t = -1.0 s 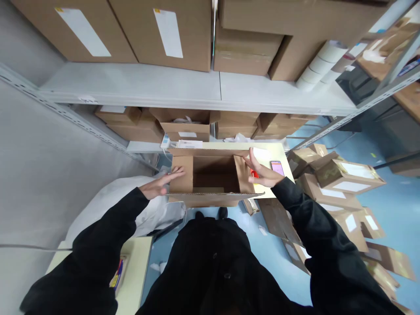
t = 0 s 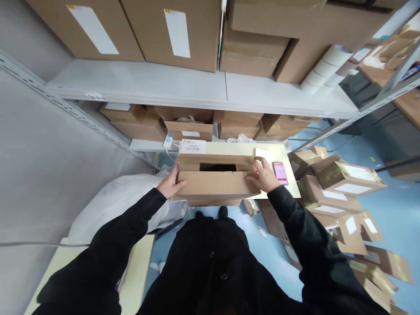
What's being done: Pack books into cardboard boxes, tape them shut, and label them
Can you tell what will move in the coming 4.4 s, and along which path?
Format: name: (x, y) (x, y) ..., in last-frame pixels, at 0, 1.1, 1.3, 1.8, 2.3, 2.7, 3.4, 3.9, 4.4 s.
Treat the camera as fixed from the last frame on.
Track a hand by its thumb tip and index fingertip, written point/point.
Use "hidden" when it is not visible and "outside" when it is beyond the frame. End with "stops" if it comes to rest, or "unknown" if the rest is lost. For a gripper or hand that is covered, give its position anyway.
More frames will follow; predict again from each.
brown cardboard box: (217, 179) (224, 171) (227, 170) (230, 169) (228, 168) (228, 169) (232, 167) (228, 166) (232, 168)
blue and orange tape dispenser: (255, 169) hidden hidden hidden (265, 167) (268, 172) (314, 160) (255, 138) (250, 135)
left hand: (188, 181)/(182, 162) (196, 174)/(195, 162) (196, 172)/(195, 160) (225, 186)/(218, 156) (231, 186)/(227, 157) (231, 187)/(227, 158) (241, 178)/(231, 154) (244, 179)/(231, 154) (225, 135)/(227, 141)
right hand: (245, 178)/(248, 159) (257, 170)/(256, 164) (254, 176)/(257, 163) (252, 183)/(258, 161) (256, 179)/(256, 175) (262, 188)/(260, 178) (304, 175)/(303, 172) (257, 136)/(260, 143) (247, 132)/(249, 138)

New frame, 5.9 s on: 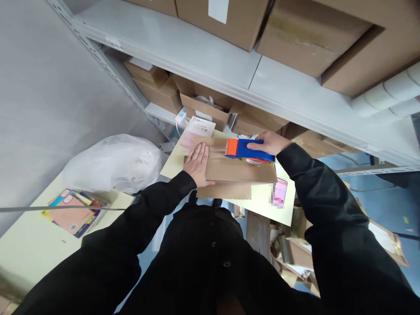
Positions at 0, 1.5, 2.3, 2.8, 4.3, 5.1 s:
brown cardboard box: (229, 169) (235, 164) (222, 159) (223, 159) (223, 169) (227, 163)
blue and orange tape dispenser: (249, 151) hidden (296, 178) (265, 189) (262, 200) (262, 200)
left hand: (215, 183)/(207, 147) (261, 197)/(266, 167) (259, 170)/(259, 145) (250, 163)/(248, 149) (183, 179)/(185, 158) (190, 127)/(185, 113)

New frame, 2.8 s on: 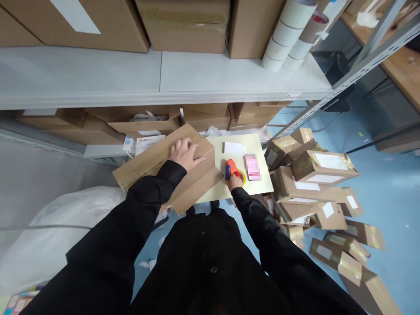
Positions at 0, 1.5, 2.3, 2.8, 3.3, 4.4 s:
brown cardboard box: (169, 170) (188, 174) (180, 170) (176, 172) (179, 184) (196, 168)
blue and orange tape dispenser: (234, 172) (167, 230) stops
left hand: (204, 158)/(198, 146) (147, 207)/(145, 183) (123, 154)/(110, 142) (128, 175)/(130, 181) (159, 212)/(134, 176) (163, 203)/(144, 175)

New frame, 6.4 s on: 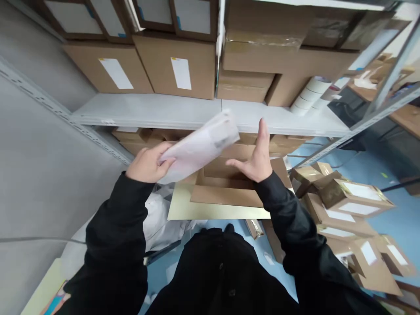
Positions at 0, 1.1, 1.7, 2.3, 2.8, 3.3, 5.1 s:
brown cardboard box: (235, 179) (235, 175) (233, 179) (224, 172) (224, 171) (223, 174) hidden
blue and orange tape dispenser: (273, 193) (273, 193) (273, 193) (273, 193) (273, 193) (273, 193) (279, 144)
pink and white wrapped book: (198, 147) (233, 177) (233, 177) (233, 177) (233, 177) hidden hidden
left hand: (174, 160)/(174, 153) (186, 173)/(177, 168) (204, 200)/(208, 183) (197, 178)/(187, 167) (200, 182)/(184, 168) (202, 181)/(186, 164) unknown
right hand: (228, 159)/(253, 123) (278, 182)/(289, 171) (269, 207)/(264, 185) (257, 185)/(257, 171) (253, 155)/(256, 145) (251, 168)/(249, 161) (274, 149)/(264, 152)

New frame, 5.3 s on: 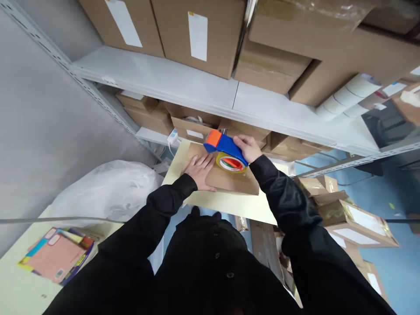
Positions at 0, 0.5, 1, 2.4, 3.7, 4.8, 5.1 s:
brown cardboard box: (220, 173) (220, 172) (220, 172) hidden (219, 165) (217, 165) (216, 162)
blue and orange tape dispenser: (226, 151) (207, 150) (207, 149) (202, 153) (292, 167) (289, 173) (291, 181)
left hand: (216, 191)/(215, 159) (205, 141)/(212, 149) (209, 145)/(210, 153) unknown
right hand: (238, 136)/(238, 146) (230, 143)/(233, 151) (230, 145)/(231, 152) (223, 149)/(225, 155) (273, 164)/(274, 172) (266, 169)/(270, 173) (280, 192)/(285, 178)

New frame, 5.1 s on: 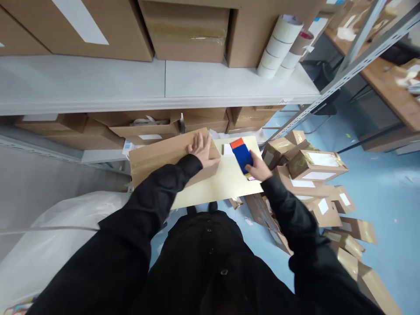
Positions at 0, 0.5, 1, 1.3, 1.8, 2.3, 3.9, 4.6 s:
brown cardboard box: (173, 161) (175, 157) (179, 158) (184, 166) (185, 171) (186, 171) (182, 158) (197, 175)
blue and orange tape dispenser: (242, 156) (231, 170) (220, 183) (220, 183) (220, 183) (220, 183) (231, 177) (236, 177)
left hand: (218, 161)/(208, 135) (199, 160)/(195, 143) (166, 187)/(148, 179) (151, 180)/(139, 170) (156, 179)/(149, 169) (161, 205)/(155, 196) (161, 162)/(156, 156) (214, 161)/(210, 146)

